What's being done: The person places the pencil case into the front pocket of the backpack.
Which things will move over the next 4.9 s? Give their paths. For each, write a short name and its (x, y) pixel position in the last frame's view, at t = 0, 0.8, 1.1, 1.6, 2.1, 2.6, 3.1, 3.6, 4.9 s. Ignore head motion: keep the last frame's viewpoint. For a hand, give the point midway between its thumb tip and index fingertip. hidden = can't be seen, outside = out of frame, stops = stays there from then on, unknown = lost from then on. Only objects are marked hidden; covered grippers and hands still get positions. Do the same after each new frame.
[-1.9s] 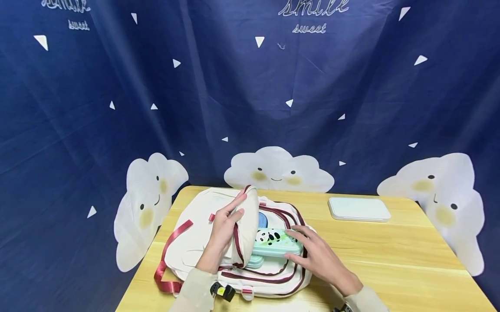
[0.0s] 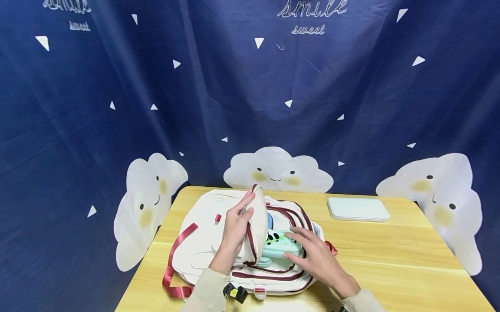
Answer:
right hand: (283, 246) (271, 247) (268, 247) (267, 247) (275, 248) (277, 248) (272, 246) (271, 246) (335, 227)

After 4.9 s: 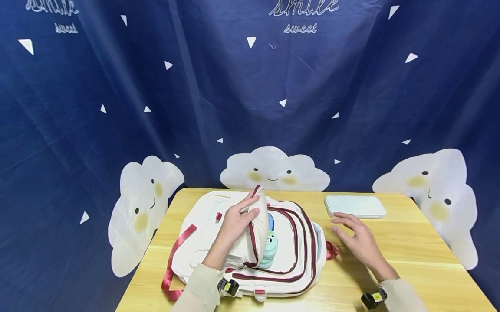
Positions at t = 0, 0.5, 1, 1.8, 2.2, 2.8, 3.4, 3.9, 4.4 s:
right hand: (332, 226) (344, 222) (348, 223) (356, 219) (357, 220) (360, 217) (363, 212) (363, 210) (366, 209)

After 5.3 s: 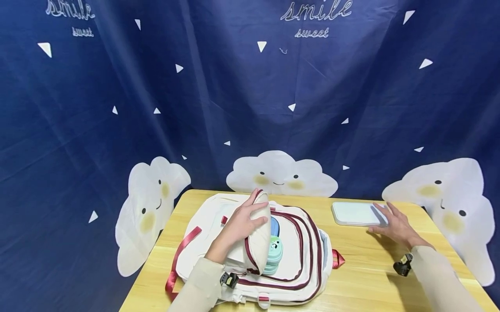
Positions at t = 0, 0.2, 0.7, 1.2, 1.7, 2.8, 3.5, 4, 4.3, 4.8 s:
pale blue-white pencil case: (362, 214) (362, 214) (362, 214) (362, 214) (361, 214) (359, 215) (358, 215) (358, 216) (359, 218) (354, 222)
right hand: (373, 218) (372, 218) (371, 218) (371, 218) (371, 216) (372, 220) (369, 222) (370, 222) (371, 224) (365, 228)

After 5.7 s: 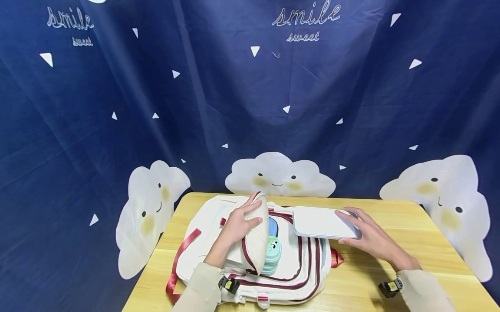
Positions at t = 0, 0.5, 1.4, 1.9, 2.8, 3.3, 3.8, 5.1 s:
pale blue-white pencil case: (327, 223) (314, 222) (300, 223) (294, 225) (288, 223) (291, 224) (291, 224) (280, 223)
right hand: (337, 228) (325, 227) (311, 227) (305, 228) (296, 228) (304, 230) (305, 231) (283, 232)

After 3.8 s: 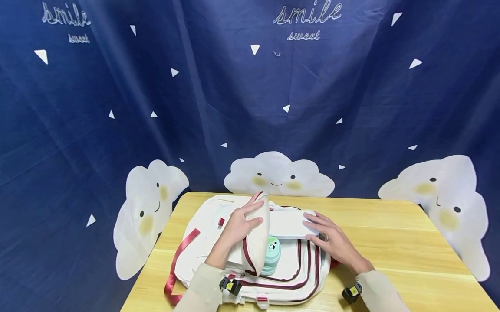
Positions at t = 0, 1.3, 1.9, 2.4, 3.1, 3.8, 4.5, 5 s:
pale blue-white pencil case: (291, 224) (279, 223) (279, 224) (279, 224) (275, 223) stops
right hand: (304, 231) (282, 232) (285, 234) (285, 234) (276, 235) (279, 234) (274, 234) (271, 233)

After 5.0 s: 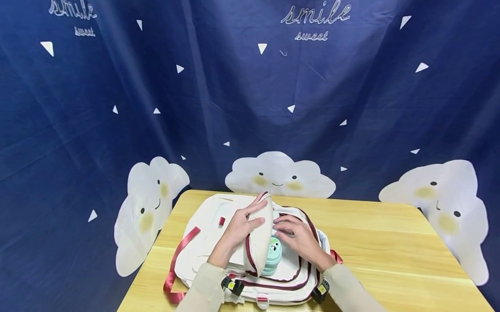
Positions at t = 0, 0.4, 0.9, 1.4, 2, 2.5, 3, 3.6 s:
left hand: (265, 211) (265, 211) (264, 210) (265, 211) (268, 205) (285, 204) (297, 214) (295, 232)
right hand: (273, 233) (272, 233) (273, 233) (280, 231) (295, 228) (312, 224) (325, 214) (329, 199)

